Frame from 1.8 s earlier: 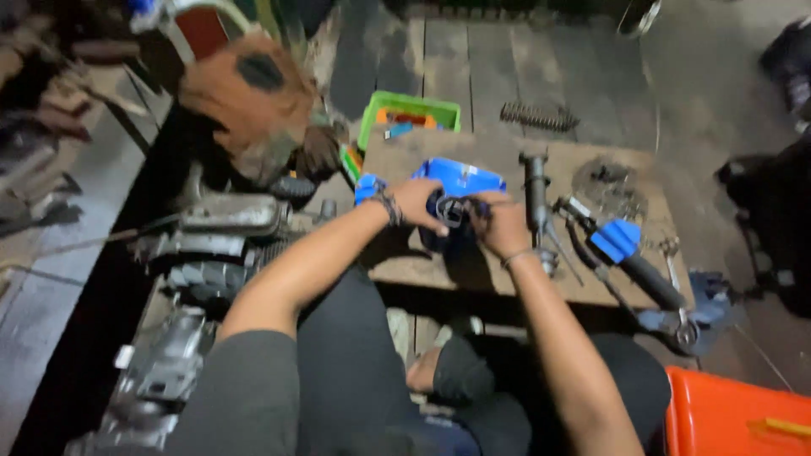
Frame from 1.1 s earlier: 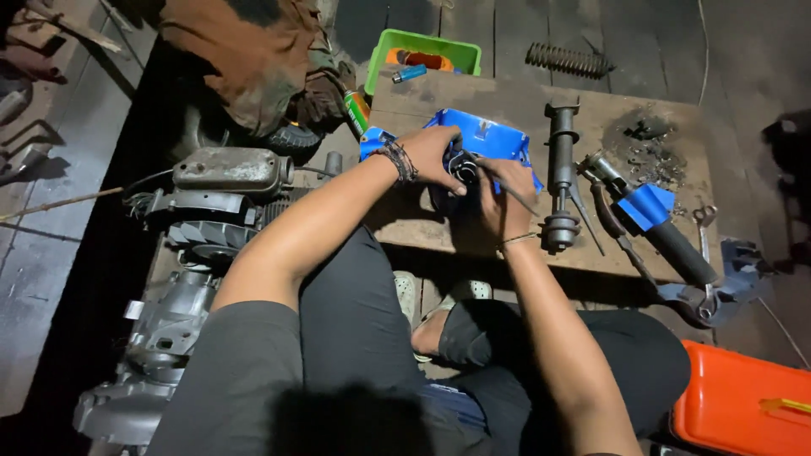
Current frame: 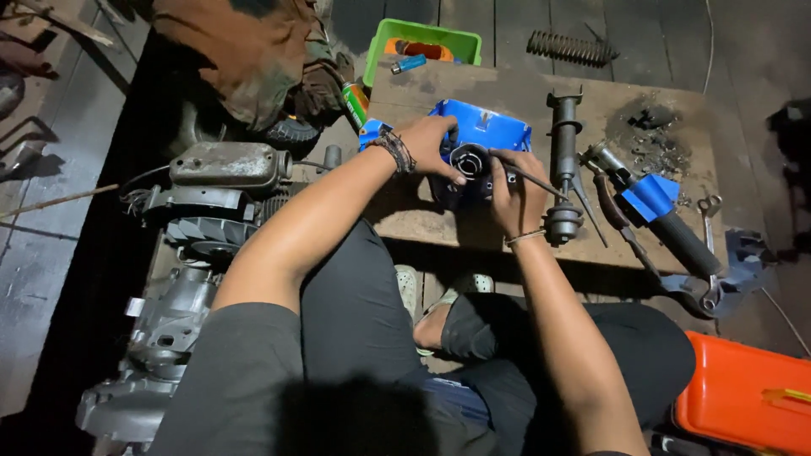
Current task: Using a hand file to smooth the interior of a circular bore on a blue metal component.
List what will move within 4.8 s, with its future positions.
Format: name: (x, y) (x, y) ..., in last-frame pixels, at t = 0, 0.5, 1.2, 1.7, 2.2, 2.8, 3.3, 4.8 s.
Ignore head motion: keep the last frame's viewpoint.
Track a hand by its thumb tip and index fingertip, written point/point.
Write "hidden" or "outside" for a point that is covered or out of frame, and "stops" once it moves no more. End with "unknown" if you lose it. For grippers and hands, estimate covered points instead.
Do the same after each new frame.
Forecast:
slim metal hand file: (528, 177) (517, 176) (519, 176) (563, 164) (546, 178) (532, 182) (529, 170) (531, 175)
left hand: (461, 183)/(447, 140) (463, 183)/(448, 140) (461, 183)/(451, 144) (471, 184)/(469, 141) (487, 185)/(474, 139) stops
right hand: (495, 157)/(491, 155) (486, 163)/(482, 161) (485, 162)/(484, 160) (535, 148)/(533, 152) (516, 157)/(513, 156) (506, 158)/(504, 156) stops

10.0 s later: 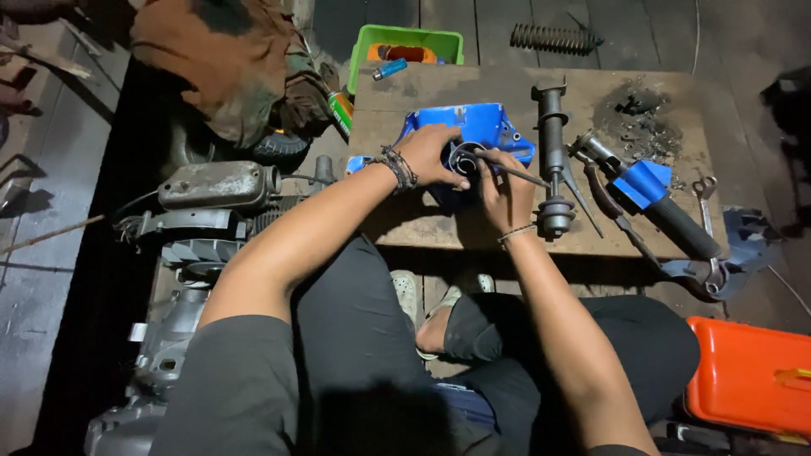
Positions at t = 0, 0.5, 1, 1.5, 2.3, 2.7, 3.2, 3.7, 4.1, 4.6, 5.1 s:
slim metal hand file: (511, 171) (512, 172) (510, 168) (534, 161) (519, 174) (516, 170) (532, 174) (513, 166) (523, 179) (521, 172) (517, 173)
right hand: (480, 158)/(475, 154) (481, 157)/(481, 154) (478, 158)/(477, 155) (500, 151)/(499, 150) (488, 155)/(486, 153) (488, 156)/(488, 154) (498, 156)/(498, 154) (489, 155)/(487, 154) stops

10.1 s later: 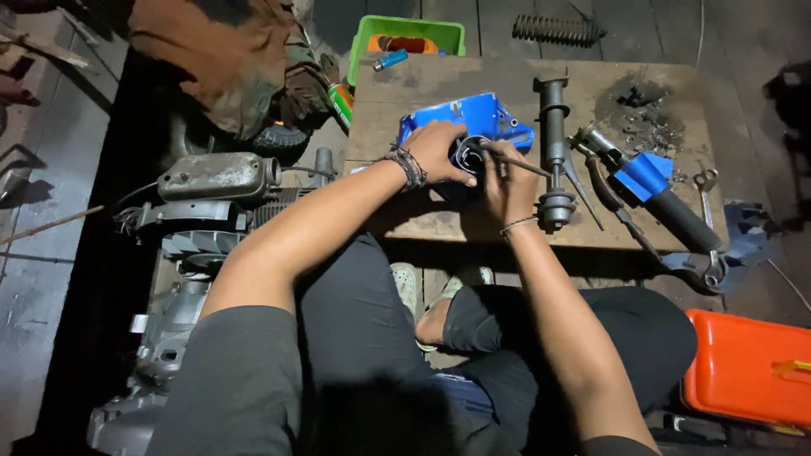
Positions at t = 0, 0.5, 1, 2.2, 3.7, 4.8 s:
blue metal housing with circular bore: (465, 134) (465, 135) (463, 135) (451, 127) stops
slim metal hand file: (514, 162) (506, 164) (552, 146) (511, 167) (500, 160) (486, 181)
left hand: (473, 184)/(462, 143) (472, 184)/(462, 142) (473, 183)/(467, 135) (468, 168)/(459, 124) (467, 170)/(459, 125) (457, 170)/(456, 130)
right hand: (484, 149)/(480, 148) (482, 152)/(478, 149) (513, 137)/(511, 136) (485, 145)/(485, 151) (475, 144)/(474, 143) (468, 155)/(465, 151)

